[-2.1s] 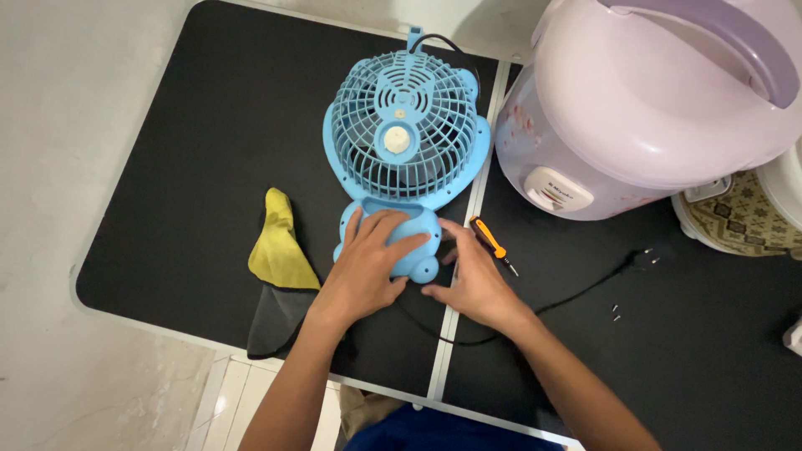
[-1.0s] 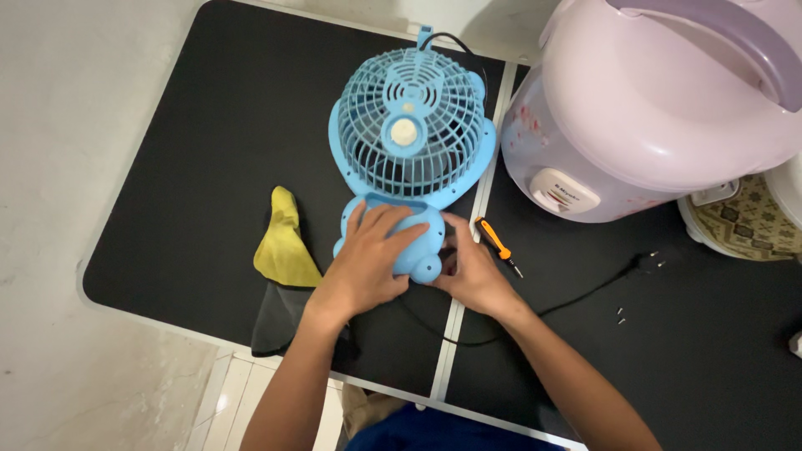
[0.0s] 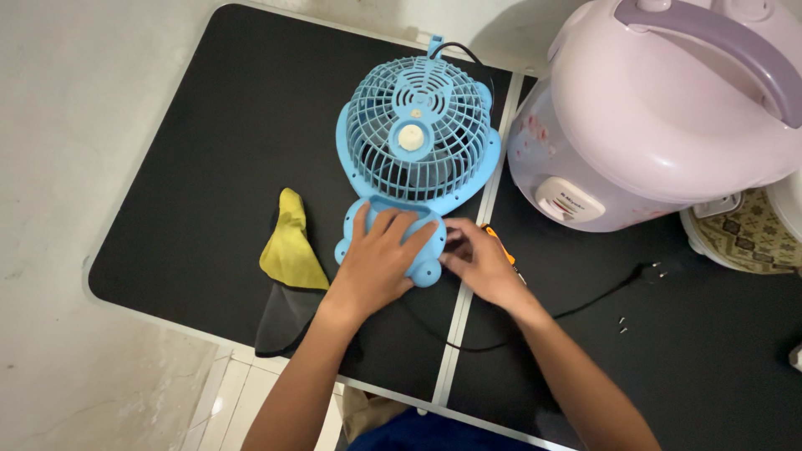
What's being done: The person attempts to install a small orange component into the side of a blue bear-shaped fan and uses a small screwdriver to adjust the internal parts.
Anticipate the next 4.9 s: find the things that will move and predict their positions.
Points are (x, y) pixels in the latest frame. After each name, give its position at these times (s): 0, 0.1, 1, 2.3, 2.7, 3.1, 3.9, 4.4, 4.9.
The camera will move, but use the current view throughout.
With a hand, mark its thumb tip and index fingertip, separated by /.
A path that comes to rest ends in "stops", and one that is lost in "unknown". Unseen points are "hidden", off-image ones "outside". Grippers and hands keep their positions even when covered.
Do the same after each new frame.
blue bear-shaped fan: (412, 157) (412, 158) (411, 154) (405, 155) (407, 152) (408, 146) (406, 152) (394, 151) (387, 149)
left hand: (411, 274)/(435, 225) (411, 272)/(434, 226) (405, 271)/(433, 220) (394, 275)/(378, 230) (386, 266)/(317, 232) (383, 266)/(322, 229) (376, 264)/(328, 223) (418, 278)/(410, 219) (388, 267)/(394, 210)
right hand: (441, 259)/(440, 225) (444, 248)/(441, 224) (439, 249)/(442, 232) (438, 234)/(428, 196) (444, 225)/(436, 189) (450, 225)/(439, 185) (451, 234)/(438, 191) (425, 239)/(416, 196) (440, 206)/(481, 161)

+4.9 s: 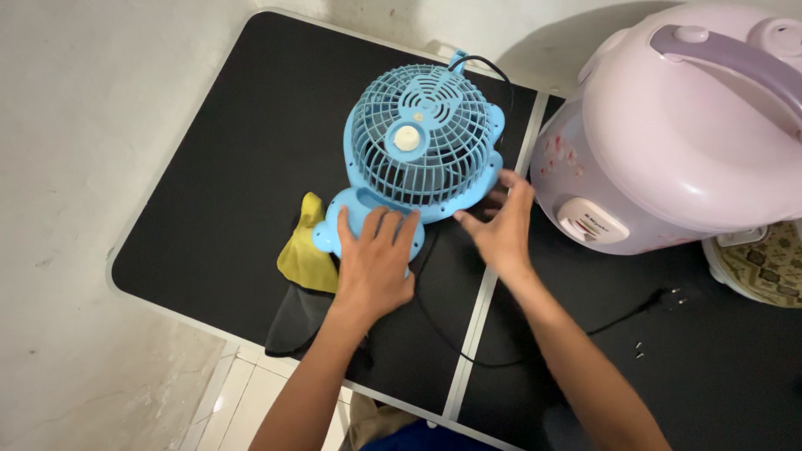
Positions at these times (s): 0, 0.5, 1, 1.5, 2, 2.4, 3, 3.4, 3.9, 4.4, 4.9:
blue bear-shaped fan: (411, 154) (410, 153) (398, 152) (397, 152) (396, 153) (393, 150) (393, 152) (393, 162) stops
left hand: (405, 270)/(414, 214) (404, 267)/(420, 216) (411, 232)/(415, 206) (405, 230)/(397, 211) (400, 229)/(395, 216) (394, 224)/(391, 217) (396, 231)/(392, 219) (387, 236)/(386, 221) (425, 213)/(443, 172) (437, 228)/(452, 164) (435, 228)/(448, 167)
right hand: (459, 214)/(502, 171) (467, 211)/(501, 158) (462, 205)/(485, 157) (459, 204)/(486, 157) (467, 198)/(486, 167) (472, 202)/(483, 168) (476, 184)/(477, 165) (475, 193)/(472, 178) (475, 202)/(470, 185) (472, 203)/(475, 188) (474, 208)/(476, 194)

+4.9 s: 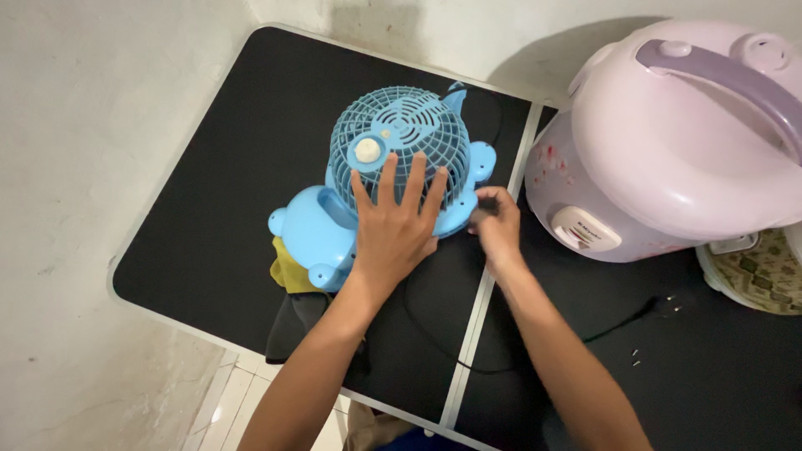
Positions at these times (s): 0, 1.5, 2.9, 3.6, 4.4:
blue bear-shaped fan: (386, 170) (382, 175) (376, 185) (376, 188) (372, 202)
small orange and black screwdriver: hidden hidden (523, 280) (523, 280) (520, 224)
left hand: (431, 233)/(443, 173) (425, 249)/(430, 182) (438, 257)/(448, 195) (436, 263)/(443, 207) (417, 284)/(437, 249)
right hand: (472, 213)/(474, 199) (477, 192)/(485, 148) (476, 219)/(476, 171) (477, 229)/(480, 179) (512, 219)/(517, 203)

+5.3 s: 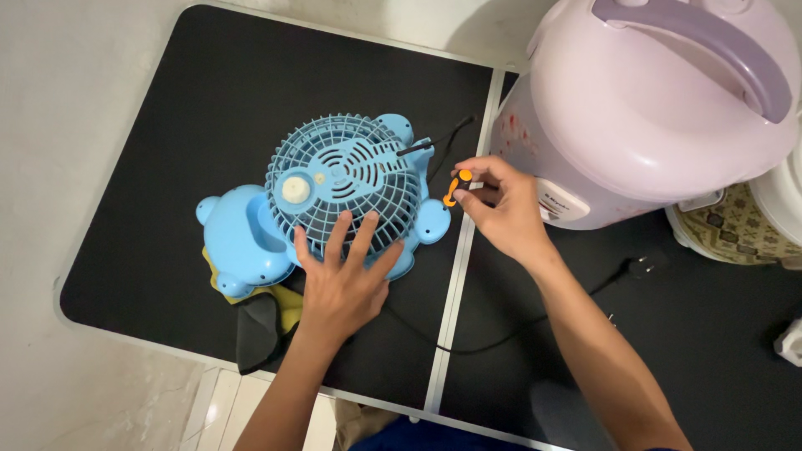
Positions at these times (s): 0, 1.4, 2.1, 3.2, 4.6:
small orange and black screwdriver: (456, 190) (447, 203) stops
right hand: (458, 193)/(458, 169) (447, 208)/(447, 182) (453, 200)/(446, 182) (448, 202)/(452, 180) (452, 202)/(452, 183)

